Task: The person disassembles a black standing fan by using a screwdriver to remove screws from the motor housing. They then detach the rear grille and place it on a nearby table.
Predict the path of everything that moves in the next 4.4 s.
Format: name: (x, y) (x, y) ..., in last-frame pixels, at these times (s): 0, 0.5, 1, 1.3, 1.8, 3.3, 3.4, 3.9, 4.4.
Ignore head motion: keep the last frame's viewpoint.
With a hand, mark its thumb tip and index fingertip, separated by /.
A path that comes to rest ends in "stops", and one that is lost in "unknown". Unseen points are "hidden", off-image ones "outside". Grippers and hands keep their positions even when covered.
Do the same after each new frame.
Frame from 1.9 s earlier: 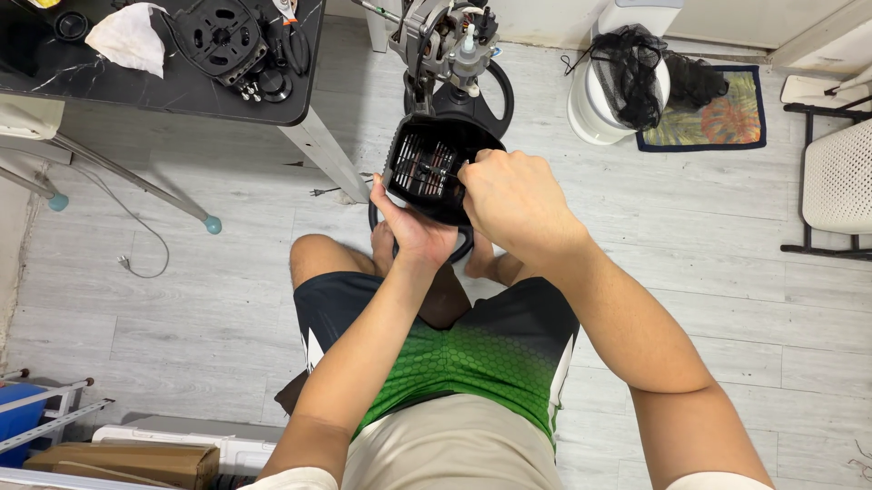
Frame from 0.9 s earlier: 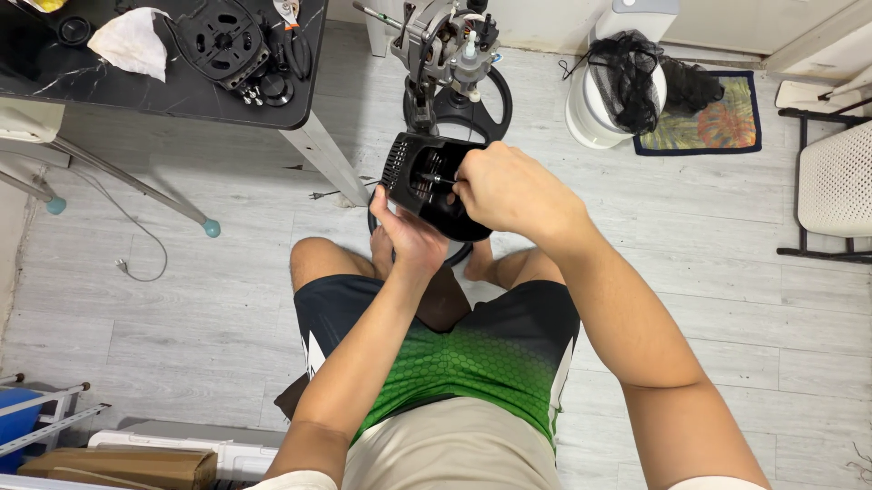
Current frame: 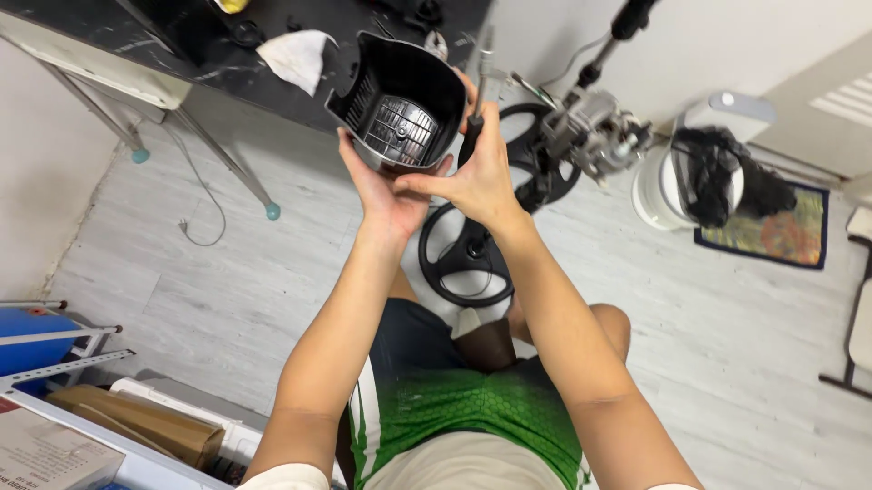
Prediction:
black plastic motor housing cover: (399, 103) (411, 68) (386, 50) (381, 13) outside outside outside outside outside
black-handled screwdriver: (478, 102) (498, 47) outside outside outside outside outside outside outside
left hand: (339, 136)/(402, 114) (324, 103)/(377, 86) (323, 90)/(372, 61) (330, 58)/(371, 30) (331, 44)/(374, 12) outside outside outside outside
right hand: (405, 188)/(471, 93) (402, 126)/(455, 26) (377, 83)/outside (358, 47)/outside (359, 20)/outside outside outside outside outside

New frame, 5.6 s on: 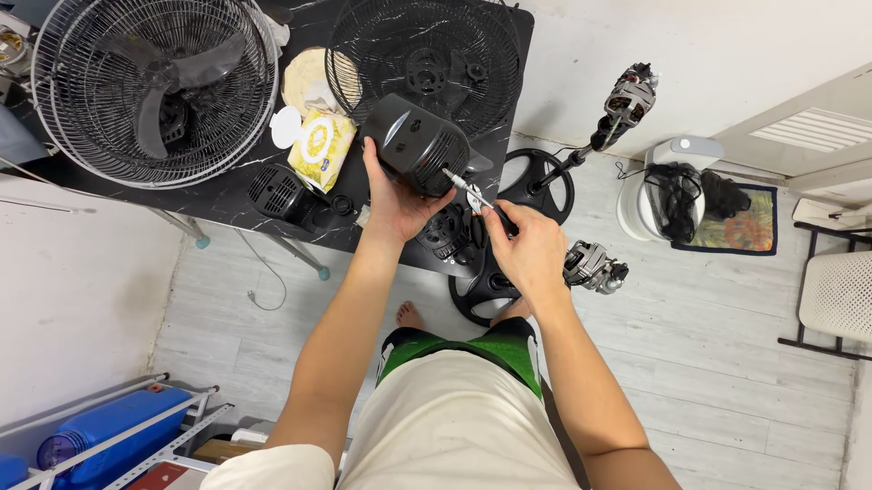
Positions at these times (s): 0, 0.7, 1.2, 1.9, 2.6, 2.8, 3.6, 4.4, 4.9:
black plastic motor housing cover: (416, 143) (456, 164) (524, 192) (563, 252) (587, 264) (594, 271) (628, 276) (603, 257) (608, 258)
black-handled screwdriver: (484, 203) (535, 238) (585, 270) (627, 316) (642, 309) (665, 309) (681, 298) (662, 266) (667, 266)
black fan stand with motor: (570, 279) (570, 279) (570, 279) (570, 279) (570, 279) (570, 279) (570, 279) (570, 279) (617, 346)
left hand: (360, 139)/(433, 149) (410, 177)/(457, 161) (490, 190)/(529, 195) (535, 259)/(559, 252) (558, 281)/(571, 259) (569, 281)/(583, 263) (553, 239)/(531, 214) (511, 223)/(510, 198) (523, 221)/(532, 203)
right hand: (484, 208)/(495, 203) (529, 245)/(538, 243) (583, 277)/(587, 275) (625, 321)/(629, 319) (632, 312)/(635, 322) (610, 324)/(658, 288) (616, 304)/(667, 282) (605, 277)/(642, 269) (612, 276)/(644, 266)

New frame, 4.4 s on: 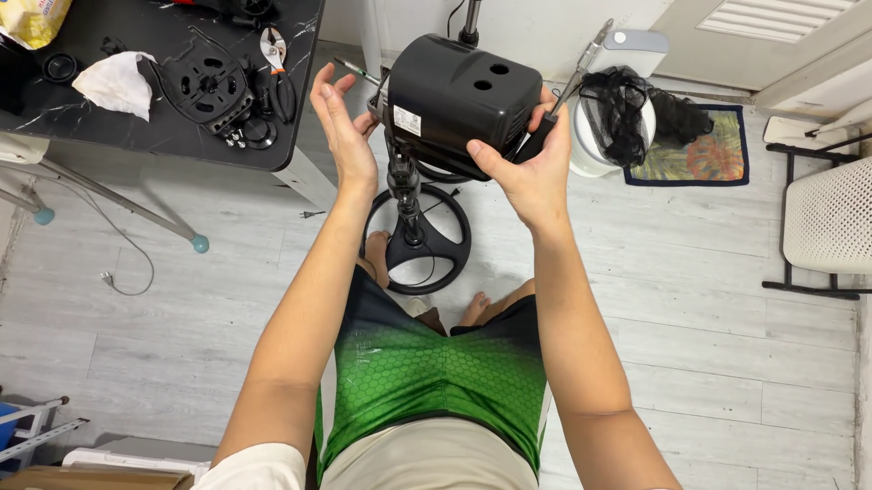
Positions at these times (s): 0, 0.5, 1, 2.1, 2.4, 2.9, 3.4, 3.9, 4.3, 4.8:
black plastic motor housing cover: (461, 106) (475, 114) (460, 117) (438, 102) (435, 103) (443, 116) (420, 93) (375, 106) (358, 135) (301, 174)
black-handled screwdriver: (560, 101) (572, 106) (551, 109) (508, 119) (510, 141) (517, 178) (502, 169) (445, 133) (429, 134) (381, 164)
black fan stand with motor: (403, 177) (405, 185) (405, 189) (412, 209) (419, 202) (466, 202) (469, 191) (427, 203) (387, 229) (335, 266)
left hand: (320, 89)/(330, 63) (348, 91)/(372, 73) (353, 94)/(385, 80) (487, 157)/(466, 92) (463, 143)/(456, 90) (440, 136)/(441, 79) (411, 98)/(406, 52) (374, 108)/(354, 52) (363, 145)/(334, 89) (300, 185)/(263, 130)
right hand: (470, 144)/(531, 121) (486, 144)/(539, 121) (470, 156)/(520, 101) (440, 174)/(486, 90) (512, 177)/(503, 171) (532, 196)/(526, 178) (510, 186)/(515, 163) (459, 162)/(469, 171) (369, 210)/(402, 136) (307, 243)/(341, 161)

